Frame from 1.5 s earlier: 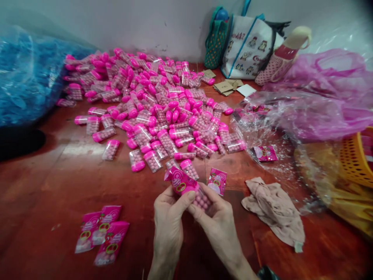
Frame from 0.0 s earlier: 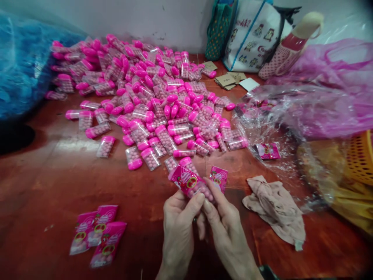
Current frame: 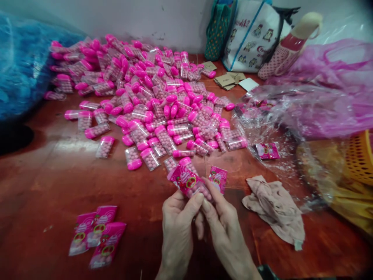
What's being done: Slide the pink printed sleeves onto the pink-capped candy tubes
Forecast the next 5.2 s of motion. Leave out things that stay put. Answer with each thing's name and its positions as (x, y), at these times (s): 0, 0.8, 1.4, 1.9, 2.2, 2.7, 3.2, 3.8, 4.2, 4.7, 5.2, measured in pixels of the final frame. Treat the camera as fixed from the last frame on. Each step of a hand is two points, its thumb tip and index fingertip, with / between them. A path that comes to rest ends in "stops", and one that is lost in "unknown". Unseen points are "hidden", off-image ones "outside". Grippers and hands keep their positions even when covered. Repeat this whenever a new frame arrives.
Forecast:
pink-capped candy tube: (196, 189) (198, 189) (198, 202) hidden hidden hidden hidden hidden hidden hidden hidden
pink printed sleeve: (186, 180) (194, 184) (193, 198) hidden hidden hidden hidden hidden hidden hidden hidden
pink printed sleeve: (217, 178) (217, 178) (217, 178) (217, 178) (217, 178) (217, 175) (214, 182) (223, 188) (231, 182) (225, 192) (220, 193)
pink printed sleeve: hidden hidden hidden hidden hidden hidden hidden (206, 202) (216, 193) (191, 183) (193, 200)
left hand: (201, 192)/(204, 194) (199, 194)/(204, 202) (203, 209)/(206, 217) unknown
right hand: (204, 201)/(203, 181) (197, 200)/(190, 191) (198, 213)/(188, 208) (274, 206)/(277, 189) (273, 192)/(266, 194) (221, 179)/(222, 183) (219, 192)/(219, 187) (222, 190)/(216, 191) (230, 186)/(222, 189) (229, 194)/(222, 190) (223, 193)/(218, 200)

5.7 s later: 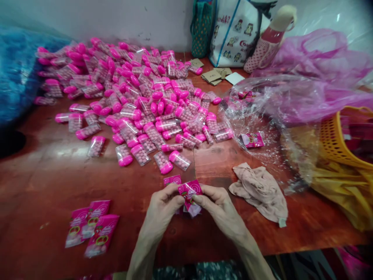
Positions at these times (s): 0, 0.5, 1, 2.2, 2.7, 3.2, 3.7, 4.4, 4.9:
pink-capped candy tube: (180, 160) (180, 160) (180, 160) (180, 160) (178, 160) (178, 175) (182, 185) (183, 188) (178, 185)
pink printed sleeve: (190, 192) (187, 189) (177, 185) (168, 187) (150, 181) (149, 180) (160, 183) (160, 179) (157, 173)
left hand: (186, 195)/(188, 190) (183, 186)/(182, 187) (173, 182)/(166, 179) (166, 192)/(167, 192) (140, 181)/(139, 181) (140, 180)/(139, 178) (153, 179)/(154, 179) (164, 177)/(157, 167) (169, 181)/(175, 177)
right hand: (194, 195)/(185, 199) (186, 193)/(186, 201) (187, 187)/(185, 200) (174, 190)/(178, 203) (183, 163)/(187, 159) (179, 184)/(186, 182) (184, 193)/(183, 183) (186, 193)/(183, 184) (186, 197)/(183, 181)

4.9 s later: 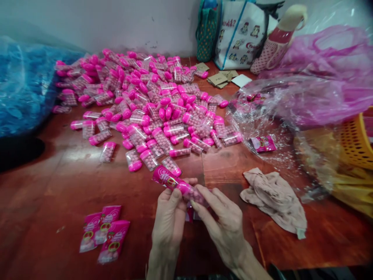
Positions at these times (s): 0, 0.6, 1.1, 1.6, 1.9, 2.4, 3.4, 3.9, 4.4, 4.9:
pink-capped candy tube: (190, 192) (189, 192) (193, 189) (194, 194) (188, 193) (191, 188) (187, 192) (195, 198) (203, 209) (194, 201)
pink printed sleeve: (168, 179) (170, 180) (175, 176) (175, 180) (170, 177) (181, 171) (183, 173) (209, 178) (227, 187) (208, 180)
left hand: (181, 188)/(186, 183) (184, 190)/(193, 181) (187, 186)/(195, 179) (192, 185)/(199, 182) (185, 181)/(190, 183) (182, 179)/(195, 175) (189, 190)/(195, 186) (204, 203)/(205, 202) (214, 214)/(214, 212) (202, 206)/(203, 196)
right hand: (198, 204)/(195, 188) (193, 203)/(189, 193) (195, 203)/(194, 191) (192, 205)/(190, 192) (189, 206)/(187, 191) (192, 197)/(188, 191) (205, 197)/(200, 189) (199, 185)/(200, 192) (207, 188)/(207, 189) (196, 196)/(193, 195)

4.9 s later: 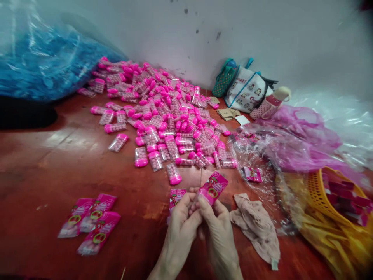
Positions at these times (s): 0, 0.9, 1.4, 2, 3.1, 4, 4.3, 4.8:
pink-capped candy tube: (200, 202) (201, 207) (187, 189) (186, 201) (185, 208) (192, 212) (191, 209) (185, 207)
pink printed sleeve: (213, 188) (220, 195) (194, 172) (197, 183) (182, 186) (198, 193) stops
left hand: (206, 208)/(205, 202) (207, 211)/(205, 214) (188, 190)/(189, 184) (181, 185)/(189, 186) (176, 187)/(190, 186) (194, 205)/(197, 217) (193, 204)/(197, 215) (191, 202)/(192, 211)
right hand: (201, 199)/(196, 199) (206, 193)/(203, 195) (191, 205)/(187, 193) (186, 209)/(191, 191) (188, 212)/(186, 205) (199, 189)/(200, 192) (203, 187)/(204, 192) (194, 194)/(192, 199)

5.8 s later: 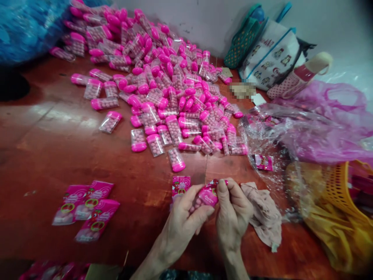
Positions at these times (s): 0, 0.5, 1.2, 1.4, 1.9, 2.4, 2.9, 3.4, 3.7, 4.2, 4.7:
pink-capped candy tube: (203, 200) (200, 197) (203, 201) (197, 198) (202, 194) (209, 196) (198, 190) (200, 190) (197, 194) (202, 193) (202, 192)
pink printed sleeve: (216, 187) (209, 185) (217, 184) (213, 179) (225, 186) (229, 183) (213, 174) (213, 173) (217, 177) (221, 182) (222, 179)
left hand: (210, 205)/(210, 193) (203, 200)/(208, 189) (209, 205)/(208, 191) (207, 201)/(199, 184) (203, 200)/(204, 199) (206, 199)/(208, 204) (197, 183)/(198, 193) (201, 188)/(203, 198) (203, 194)/(204, 196) (206, 195)/(205, 191) (205, 194)/(207, 192)
right hand: (219, 183)/(216, 194) (215, 178)/(211, 189) (218, 176)/(217, 183) (216, 182)/(218, 169) (215, 182)/(215, 182) (223, 179)/(220, 194) (213, 177)/(208, 184) (215, 174)/(208, 183) (209, 175)/(207, 177) (214, 174)/(213, 184) (214, 170)/(214, 180)

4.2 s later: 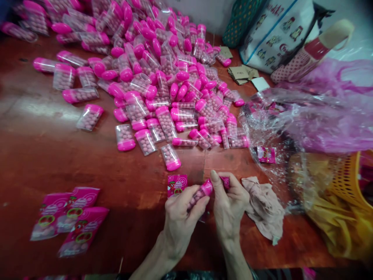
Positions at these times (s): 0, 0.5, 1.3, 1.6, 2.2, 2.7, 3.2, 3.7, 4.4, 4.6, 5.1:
pink-capped candy tube: (200, 194) (199, 194) (197, 195) (189, 196) (183, 198) (183, 206) hidden hidden hidden hidden hidden
pink printed sleeve: (221, 183) (222, 180) (230, 181) (223, 183) (206, 188) (210, 192) (214, 195) (211, 198) (201, 194) (201, 194) (194, 195)
left hand: (205, 197)/(203, 192) (204, 196)/(205, 193) (193, 191)/(193, 185) (187, 190)/(187, 182) (182, 194)/(178, 183) (183, 198)/(179, 191) (194, 196)/(205, 190) (197, 205)/(202, 203) (194, 200)/(193, 200) (195, 197)/(194, 201) (183, 191)/(184, 188)
right hand: (213, 174)/(212, 184) (213, 170)/(213, 181) (232, 167)/(229, 180) (220, 172)/(218, 180) (198, 179)/(213, 165) (206, 180)/(203, 182) (212, 183)/(212, 190) (206, 186)/(207, 195) (201, 179)/(207, 201) (203, 178)/(205, 200) (199, 185)/(198, 198)

